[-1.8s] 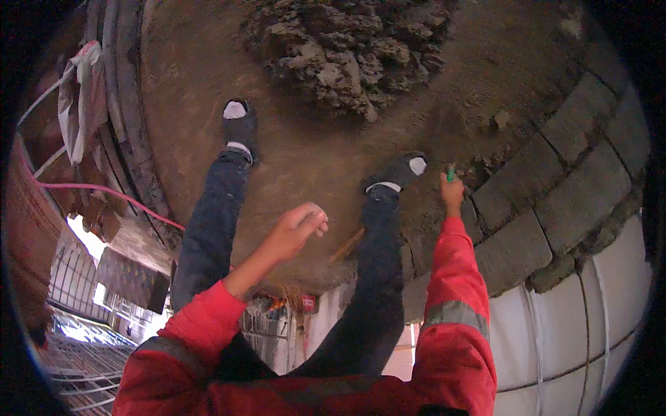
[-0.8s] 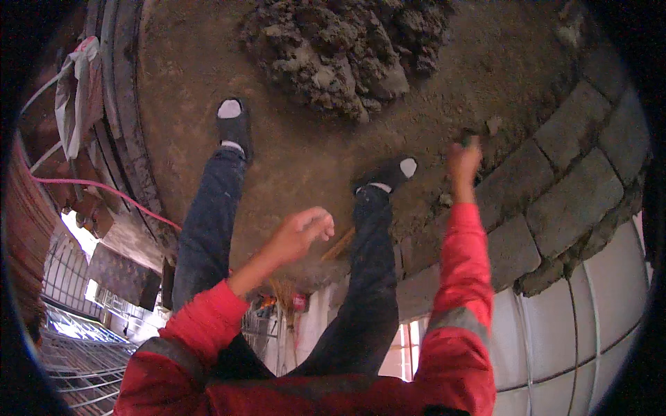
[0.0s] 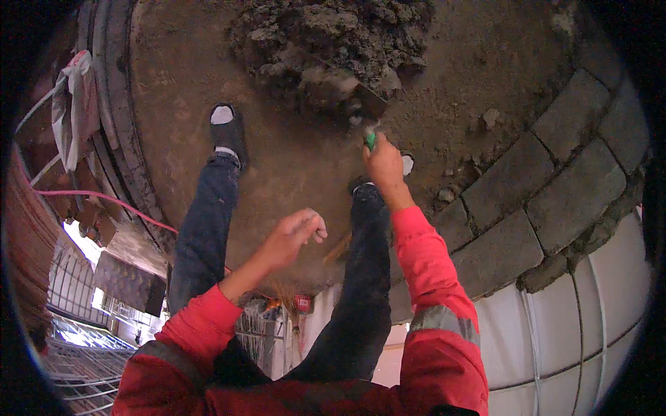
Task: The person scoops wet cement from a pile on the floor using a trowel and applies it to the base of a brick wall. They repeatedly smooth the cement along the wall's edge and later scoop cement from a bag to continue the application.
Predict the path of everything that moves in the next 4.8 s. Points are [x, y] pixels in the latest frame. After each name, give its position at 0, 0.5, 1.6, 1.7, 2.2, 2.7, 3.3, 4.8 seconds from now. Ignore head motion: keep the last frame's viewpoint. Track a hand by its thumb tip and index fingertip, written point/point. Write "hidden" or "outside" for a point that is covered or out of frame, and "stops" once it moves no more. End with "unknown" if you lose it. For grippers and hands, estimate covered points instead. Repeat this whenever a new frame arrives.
green-handled trowel: [368, 112] [383, 87] [363, 86] [388, 80] [309, 172] [287, 94] [319, 147] [355, 135]
left hand: [317, 221]/[322, 233] [309, 226]/[313, 239] [292, 243]/[297, 252] [293, 241]/[299, 251] [302, 240]/[310, 250] [298, 239]/[309, 251] [279, 240]/[291, 254] [254, 235]/[271, 249]
right hand: [372, 149]/[381, 140] [373, 111]/[377, 117] [341, 111]/[351, 113] [359, 102]/[375, 101] [327, 195]/[336, 186] [293, 109]/[313, 107] [325, 171]/[334, 166] [369, 171]/[375, 173]

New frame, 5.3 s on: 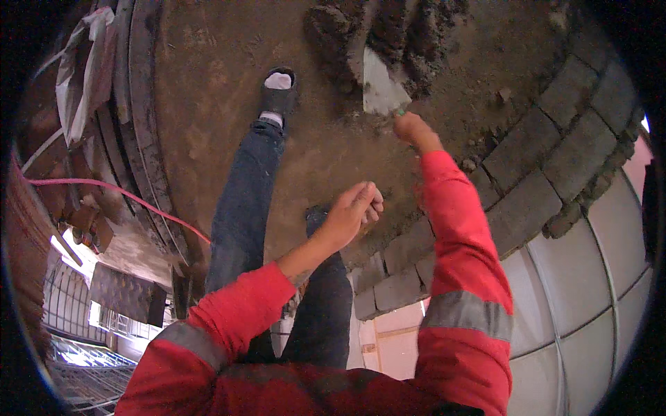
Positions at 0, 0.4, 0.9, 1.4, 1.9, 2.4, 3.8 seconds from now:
green-handled trowel: [386, 96] [429, 63] [423, 103] [446, 143] [379, 165] [385, 109] [360, 102]
left hand: [372, 187]/[379, 204] [377, 187]/[384, 205] [392, 187]/[395, 206] [375, 194]/[380, 210] [369, 191]/[374, 207] [354, 192]/[358, 205] [333, 195]/[343, 213]
right hand: [396, 123]/[398, 123] [435, 80]/[437, 87] [423, 121]/[426, 130] [427, 160]/[430, 165] [357, 179]/[356, 180] [363, 118]/[365, 127] [338, 118]/[343, 122]

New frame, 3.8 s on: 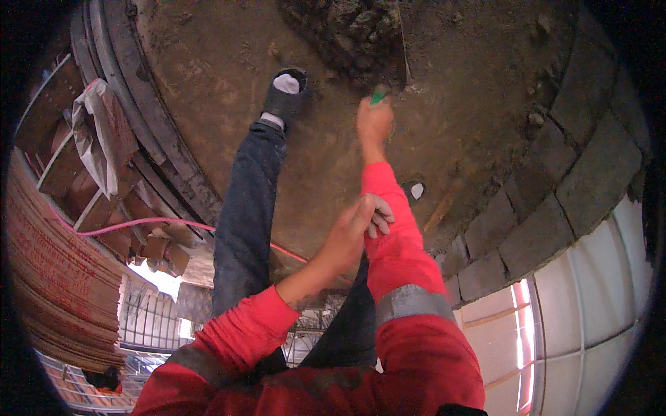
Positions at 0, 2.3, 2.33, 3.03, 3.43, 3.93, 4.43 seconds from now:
green-handled trowel: [387, 73] [413, 35] [416, 38] [478, 213] [488, 289] [563, 269] [603, 229]
left hand: [366, 196]/[388, 214] [376, 168]/[394, 194] [378, 169]/[394, 194] [338, 221]/[324, 225] [340, 258]/[322, 250] [458, 308]/[445, 307] [489, 291]/[475, 292]
right hand: [368, 98]/[376, 101] [393, 52]/[396, 63] [394, 54]/[398, 65] [461, 238]/[456, 238] [471, 306]/[466, 307] [548, 284]/[542, 282] [588, 244]/[591, 243]

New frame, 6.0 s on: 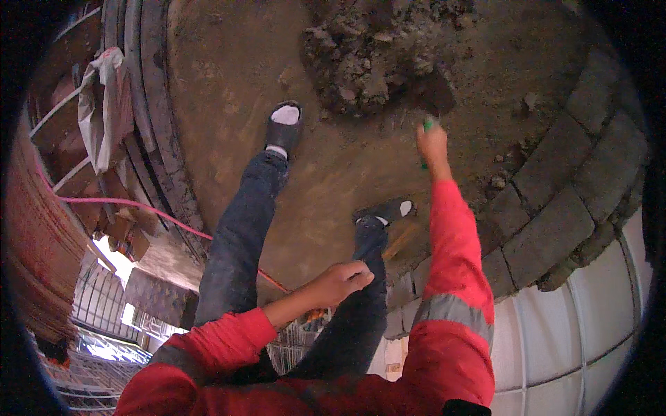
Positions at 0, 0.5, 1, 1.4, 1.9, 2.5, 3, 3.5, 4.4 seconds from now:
green-handled trowel: [434, 102] [415, 96] [410, 67] [446, 100] [433, 91] [425, 74] [441, 156] [466, 317] [466, 321]
left hand: [372, 280]/[368, 284] [365, 275]/[361, 277] [363, 286]/[354, 282] [368, 285]/[360, 281] [369, 284]/[361, 280] [357, 291]/[348, 285] [334, 266]/[328, 257] [279, 276]/[270, 266] [311, 323]/[300, 313]
right hand: [428, 125]/[436, 125] [398, 118]/[402, 125] [395, 84]/[394, 91] [421, 116]/[426, 123] [419, 111]/[414, 120] [405, 92]/[406, 100] [418, 181]/[418, 183] [446, 334]/[443, 331] [452, 327]/[456, 325]

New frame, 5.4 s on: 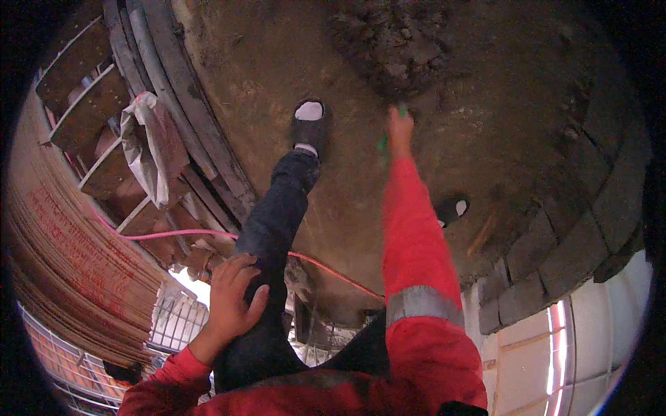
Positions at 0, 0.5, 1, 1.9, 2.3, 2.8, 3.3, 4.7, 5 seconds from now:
green-handled trowel: [405, 89] [423, 65] [545, 230] [552, 290] [588, 288] [627, 268] [599, 264] [388, 79] [371, 138]
left hand: [262, 289]/[254, 274] [255, 285]/[247, 272] [319, 290]/[312, 283] [346, 291]/[338, 281] [332, 287]/[323, 277] [330, 290]/[321, 283] [332, 292]/[323, 281] [246, 280]/[235, 263] [239, 274]/[228, 257]
right hand: [388, 110]/[389, 118] [399, 87]/[402, 94] [525, 260]/[522, 259] [541, 300]/[542, 301] [573, 300]/[572, 300] [613, 279]/[611, 279] [581, 277]/[575, 274] [376, 99]/[382, 106] [354, 145]/[358, 151]

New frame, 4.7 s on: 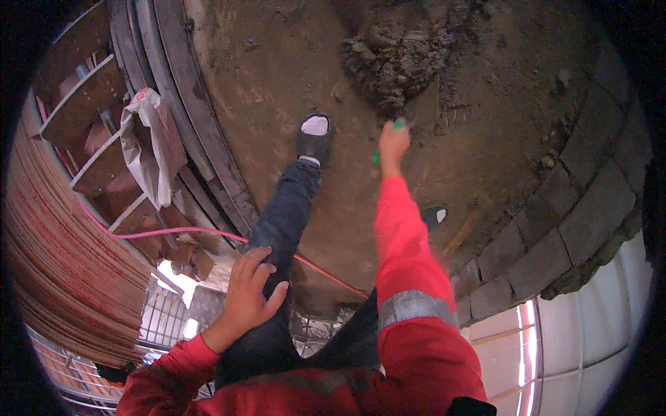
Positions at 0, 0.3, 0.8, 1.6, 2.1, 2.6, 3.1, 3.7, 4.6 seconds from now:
green-handled trowel: [404, 106] [378, 154] [429, 101] [413, 149] [437, 68] [459, 172] [484, 310] [522, 318] [533, 315]
left hand: [282, 285]/[273, 271] [277, 281]/[267, 266] [278, 284]/[268, 271] [279, 283]/[267, 274] [276, 285]/[266, 278] [299, 280]/[290, 276] [353, 293]/[350, 282] [384, 316]/[384, 310] [389, 319]/[391, 314]
right hand: [391, 123]/[394, 129] [362, 160]/[364, 164] [406, 107]/[409, 113] [395, 158]/[388, 167] [416, 76]/[413, 85] [440, 199]/[436, 202] [472, 324]/[469, 321] [512, 319]/[513, 316] [519, 323]/[523, 321]

